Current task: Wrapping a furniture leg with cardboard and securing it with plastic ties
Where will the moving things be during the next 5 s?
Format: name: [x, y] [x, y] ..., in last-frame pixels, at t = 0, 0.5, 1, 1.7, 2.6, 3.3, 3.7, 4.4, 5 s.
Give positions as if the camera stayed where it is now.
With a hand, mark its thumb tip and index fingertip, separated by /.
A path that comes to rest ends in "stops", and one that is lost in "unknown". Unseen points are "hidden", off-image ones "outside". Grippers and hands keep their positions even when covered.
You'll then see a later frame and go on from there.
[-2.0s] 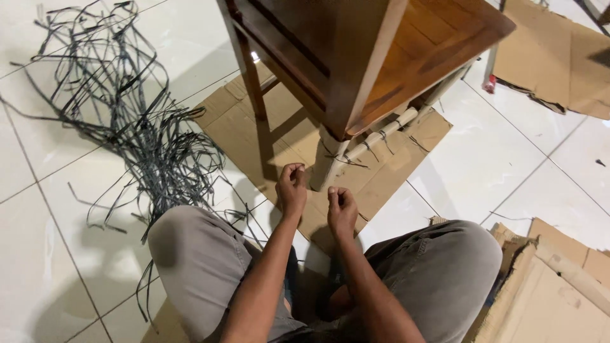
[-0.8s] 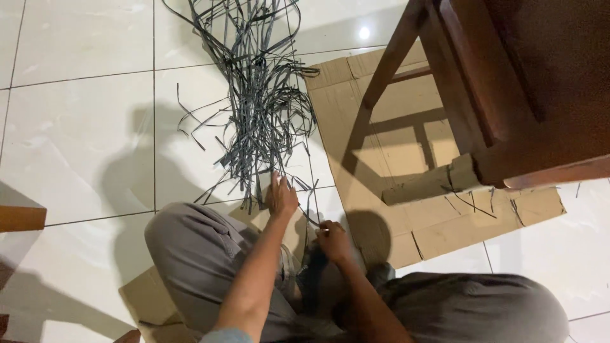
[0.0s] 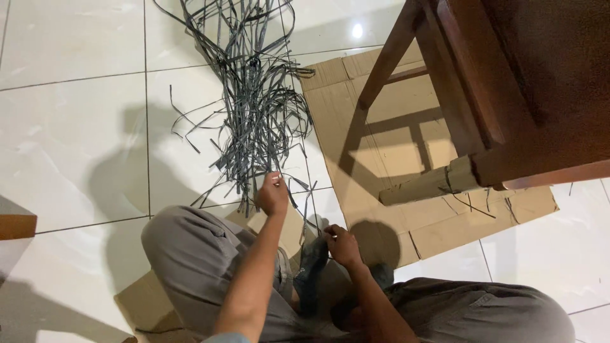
black plastic tie: [300, 212] [345, 210] [399, 209] [438, 200] [436, 198] [434, 199] [436, 210] [447, 213] [436, 212]
left hand: [281, 179]/[278, 175] [349, 226]/[347, 220] [369, 250]/[368, 251] [427, 176]/[426, 174] [426, 185]/[434, 169] [417, 188]/[413, 186] [441, 215]/[427, 202] [453, 208]/[433, 193] [448, 215]/[430, 200]
right hand: [326, 237]/[325, 232] [363, 207]/[355, 206] [411, 221]/[409, 224] [451, 198]/[451, 200] [449, 193]/[448, 199] [451, 205]/[446, 213] [451, 217]/[448, 212] [451, 227]/[449, 219] [429, 230]/[426, 222]

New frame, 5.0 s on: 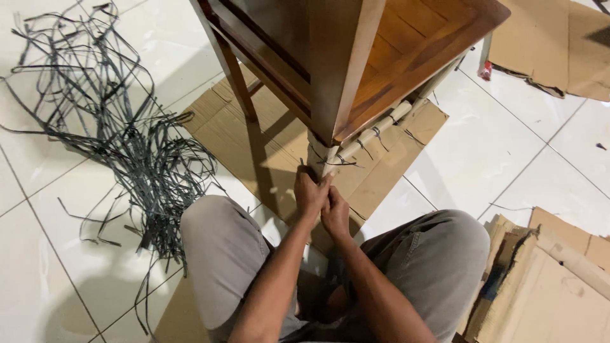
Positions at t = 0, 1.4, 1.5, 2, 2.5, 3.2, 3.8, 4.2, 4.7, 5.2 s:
left hand: [331, 176]/[313, 171] [315, 192]/[319, 188] [315, 193]/[320, 187] [310, 188]/[312, 179] [318, 185]/[318, 186] [316, 182]/[315, 185] [312, 187]/[313, 187] [313, 179]/[312, 180] [311, 177]/[315, 179] [315, 183]/[315, 181]
right hand: [325, 197]/[319, 191] [319, 182]/[323, 181] [318, 182]/[321, 181] [321, 183]/[325, 185] [325, 194]/[328, 193] [321, 193]/[320, 189] [321, 190]/[315, 184] [319, 186]/[319, 184] stops

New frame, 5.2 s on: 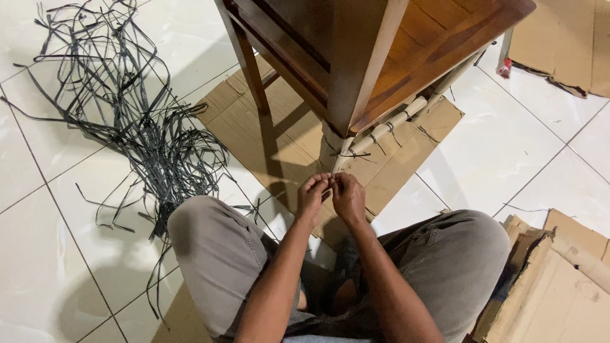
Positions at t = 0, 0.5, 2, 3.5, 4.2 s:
left hand: [327, 180]/[327, 178] [323, 182]/[323, 179] [315, 171]/[316, 172] [328, 174]/[326, 175] [327, 175]/[327, 174]

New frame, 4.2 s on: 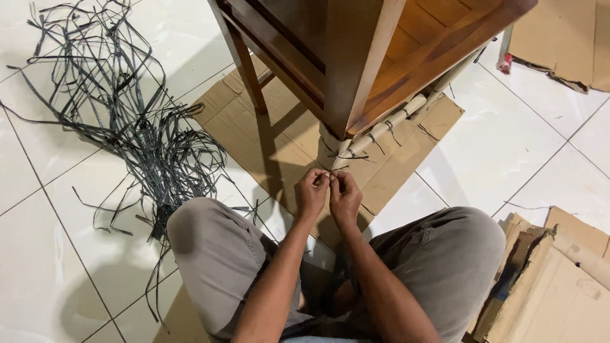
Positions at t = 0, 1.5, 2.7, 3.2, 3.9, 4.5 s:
left hand: [325, 177]/[326, 176] [327, 179]/[328, 176] [319, 173]/[319, 170] [320, 173]/[320, 171] [305, 187]/[306, 186] [276, 205]/[277, 202]
right hand: [333, 177]/[332, 176] [333, 174]/[330, 178] [333, 186]/[333, 189] [343, 189]/[341, 193] [324, 200]/[326, 207] [288, 213]/[293, 214]

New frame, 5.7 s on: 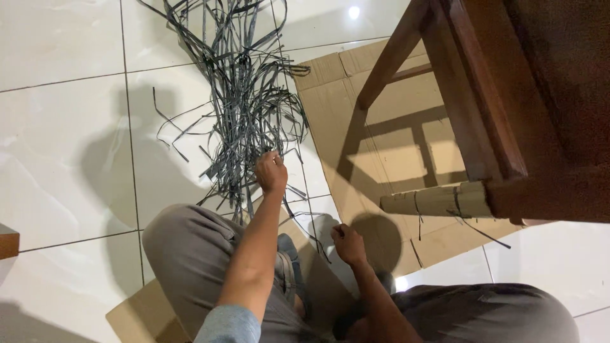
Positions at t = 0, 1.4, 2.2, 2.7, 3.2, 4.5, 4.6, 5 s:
short black plastic strip: [278, 159] [363, 216] [376, 231] [313, 202] hidden hidden hidden hidden
black plastic tie: hidden hidden hidden hidden [296, 193] [354, 196] [363, 214] [408, 230]
left hand: [276, 158]/[277, 155] [355, 211]/[360, 210] [377, 221]/[374, 219] [309, 195]/[308, 196] [294, 190]/[291, 181] [351, 230]/[350, 223] [357, 241]/[357, 232] [370, 235]/[372, 231]
right hand: [332, 233]/[334, 231] [372, 224]/[371, 229] [383, 235]/[378, 237] [350, 233]/[348, 238] [333, 241]/[336, 237] [366, 216]/[361, 214] [371, 219]/[369, 218] [418, 246]/[414, 252]

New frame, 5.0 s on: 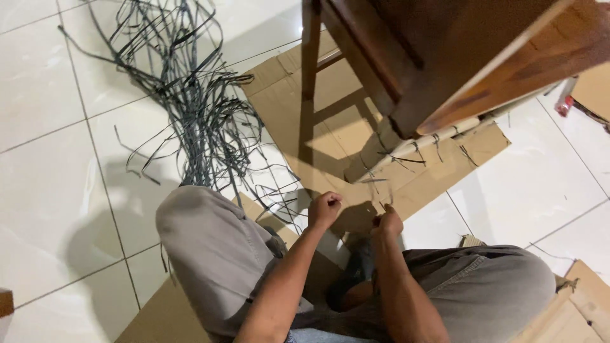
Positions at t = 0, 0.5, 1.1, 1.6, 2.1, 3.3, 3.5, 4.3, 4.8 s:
black plastic tie: [377, 193] [386, 179] [360, 185] [358, 183] [357, 189] stops
left hand: [339, 205]/[341, 200] [347, 166]/[346, 165] [357, 165]/[359, 171] [343, 173]/[339, 179] [354, 190]/[351, 190] [348, 203]/[351, 197] [349, 200]/[349, 194] [350, 183]/[350, 192] [356, 184]/[357, 192]
right hand: [389, 205]/[388, 212] [394, 189]/[390, 192] [375, 183]/[372, 180] [382, 190]/[379, 191] [361, 198]/[360, 197] stops

